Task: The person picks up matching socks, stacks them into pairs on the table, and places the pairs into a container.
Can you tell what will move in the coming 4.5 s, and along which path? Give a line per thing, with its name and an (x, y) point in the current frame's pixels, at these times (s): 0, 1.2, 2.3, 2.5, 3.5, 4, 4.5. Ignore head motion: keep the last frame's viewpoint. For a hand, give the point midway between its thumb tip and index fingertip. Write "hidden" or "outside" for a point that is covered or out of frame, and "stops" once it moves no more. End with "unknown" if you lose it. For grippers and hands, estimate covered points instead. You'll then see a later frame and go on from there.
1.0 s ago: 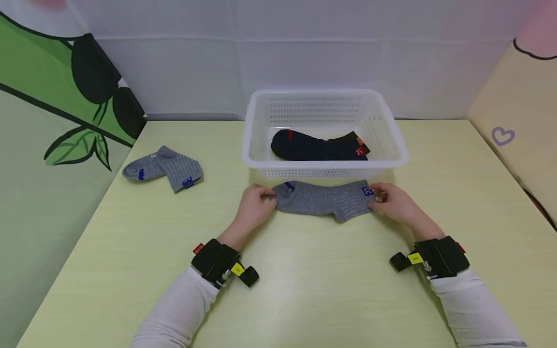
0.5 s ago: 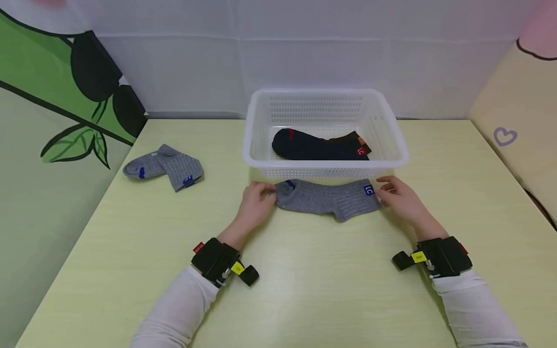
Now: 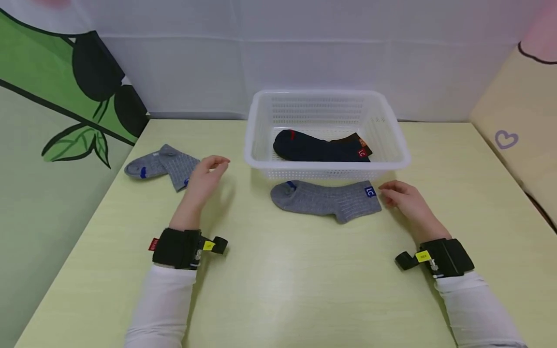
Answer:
gray sock with blue logo: (168, 164) (176, 166) (209, 215) (220, 222) (297, 251) (326, 253) (318, 250)
left hand: (220, 163) (179, 165) (211, 207) (220, 215) (292, 246) (320, 248) (302, 229)

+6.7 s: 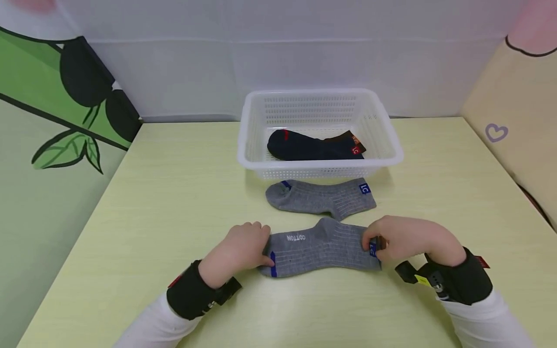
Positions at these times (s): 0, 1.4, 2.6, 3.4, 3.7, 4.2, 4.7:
left hand: (261, 253) (274, 270) (275, 241) (274, 249) (268, 238) (263, 242) (271, 232)
right hand: (360, 252) (347, 256) (351, 233) (358, 249) (363, 242) (362, 242) (369, 240)

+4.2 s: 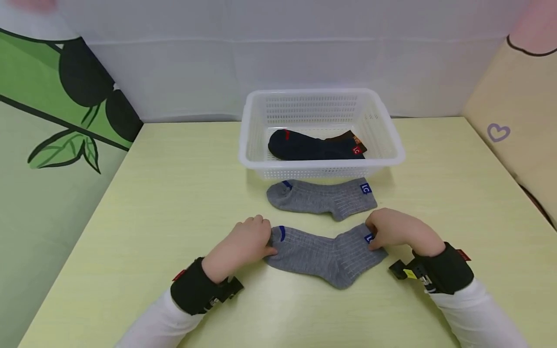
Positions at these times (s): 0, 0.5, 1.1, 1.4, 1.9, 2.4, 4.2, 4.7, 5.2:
gray sock with blue logo: (327, 256) (332, 249) (330, 201) (324, 198) (323, 195) (324, 195) (326, 212) (322, 203) (328, 206)
left hand: (263, 242) (272, 232) (265, 199) (265, 191) (266, 190) (265, 192) (267, 209) (256, 191) (255, 188)
right hand: (363, 243) (370, 241) (369, 182) (362, 190) (361, 190) (361, 193) (353, 201) (354, 190) unknown

